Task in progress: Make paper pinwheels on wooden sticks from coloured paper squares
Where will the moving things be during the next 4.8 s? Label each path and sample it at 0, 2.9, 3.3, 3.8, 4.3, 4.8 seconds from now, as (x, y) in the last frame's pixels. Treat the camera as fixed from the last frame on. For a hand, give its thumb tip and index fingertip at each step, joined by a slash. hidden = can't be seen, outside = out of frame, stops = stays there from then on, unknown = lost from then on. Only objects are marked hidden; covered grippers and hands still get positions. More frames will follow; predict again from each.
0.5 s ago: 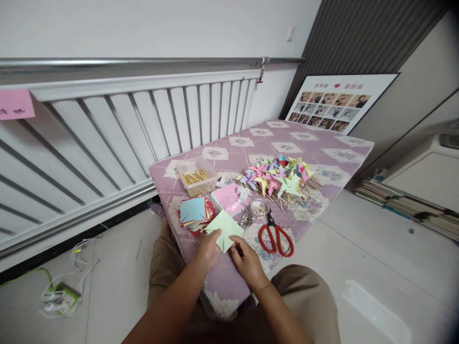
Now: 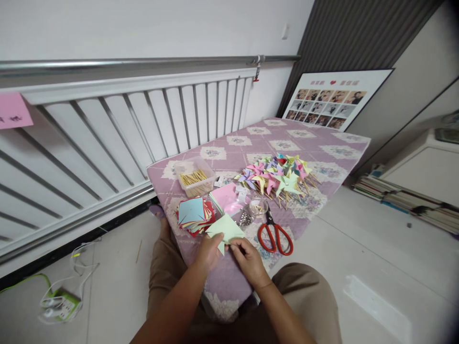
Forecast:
light green pinwheel paper: (225, 230) (241, 243) (241, 239) (239, 238) (238, 238) (224, 235)
right hand: (233, 245)/(229, 247) (239, 242)/(242, 233) (242, 237)/(245, 232) (239, 239)/(242, 232) (239, 238)/(243, 232) (240, 243)/(244, 240)

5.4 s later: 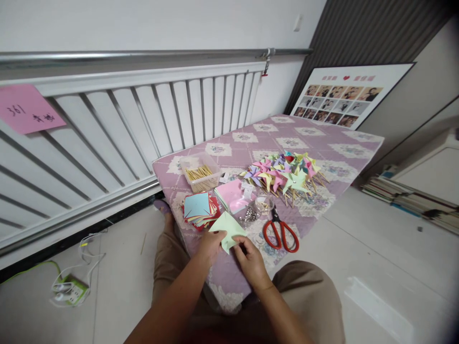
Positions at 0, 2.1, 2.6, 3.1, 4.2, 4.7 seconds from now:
light green pinwheel paper: (228, 230) (230, 231) (231, 235) (233, 244) (235, 236) (233, 238)
right hand: (235, 245)/(233, 241) (235, 240)/(236, 245) (247, 230)/(244, 228) (232, 245)/(231, 235) (234, 236)/(237, 228) (231, 238)/(233, 232)

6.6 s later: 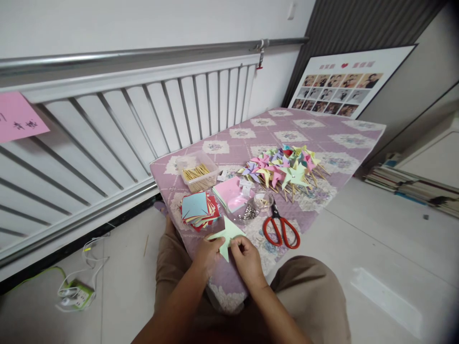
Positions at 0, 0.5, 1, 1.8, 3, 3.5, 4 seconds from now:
light green pinwheel paper: (227, 236) (227, 236) (224, 239) (228, 253) (230, 247) stops
left hand: (228, 238)/(225, 234) (227, 237)/(225, 237) (222, 239)/(222, 240) (221, 249)/(221, 253) (227, 249)/(226, 256) (228, 247)/(227, 255) (229, 248)/(233, 250)
right hand: (232, 241)/(233, 248) (232, 241)/(233, 250) (251, 240)/(250, 236) (237, 255)/(237, 262) (235, 246)/(236, 253) (234, 246)/(235, 238) (235, 246)/(238, 217)

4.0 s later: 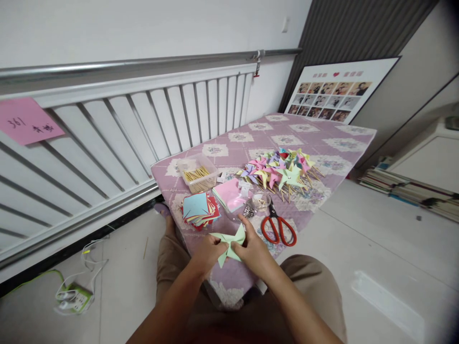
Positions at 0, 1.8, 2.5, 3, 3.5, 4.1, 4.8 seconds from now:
light green pinwheel paper: (230, 244) (223, 236) (223, 237) (222, 235) (223, 236) (221, 234) (218, 234)
small metal pin: hidden hidden (242, 227) (241, 240) (239, 238) (225, 235) (220, 235)
left hand: (229, 245)/(233, 247) (220, 236)/(223, 239) stops

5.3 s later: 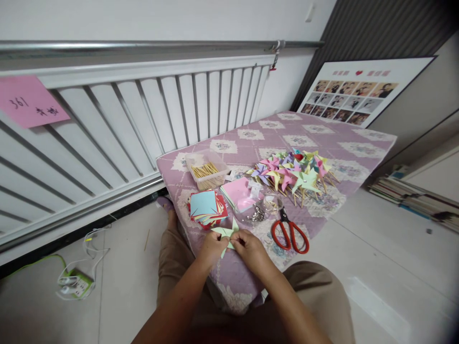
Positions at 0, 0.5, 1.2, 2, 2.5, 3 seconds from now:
light green pinwheel paper: (227, 236) (228, 236) (230, 237) (236, 241) stops
left hand: (228, 237)/(231, 239) (227, 238)/(230, 241) (228, 238)/(231, 240) (230, 242)/(231, 242) (231, 244)/(231, 242) (233, 246)/(231, 244)
right hand: (235, 241)/(232, 245) (233, 239)/(233, 244) (231, 238)/(234, 221) (232, 241)/(232, 242) (232, 242)/(232, 243) (233, 245)/(234, 246)

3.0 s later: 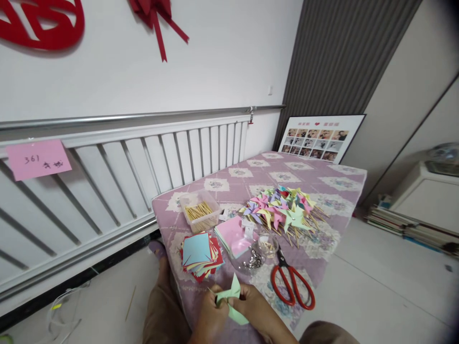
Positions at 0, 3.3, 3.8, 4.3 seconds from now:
light green pinwheel paper: (232, 299) (229, 300) (228, 299) (226, 288)
left hand: (227, 303)/(225, 300) (230, 298)/(229, 298) (228, 297)/(229, 297) (224, 287)/(225, 288)
right hand: (224, 301)/(226, 303) (225, 299)/(222, 297) (225, 295)/(224, 297) (247, 278)/(249, 289)

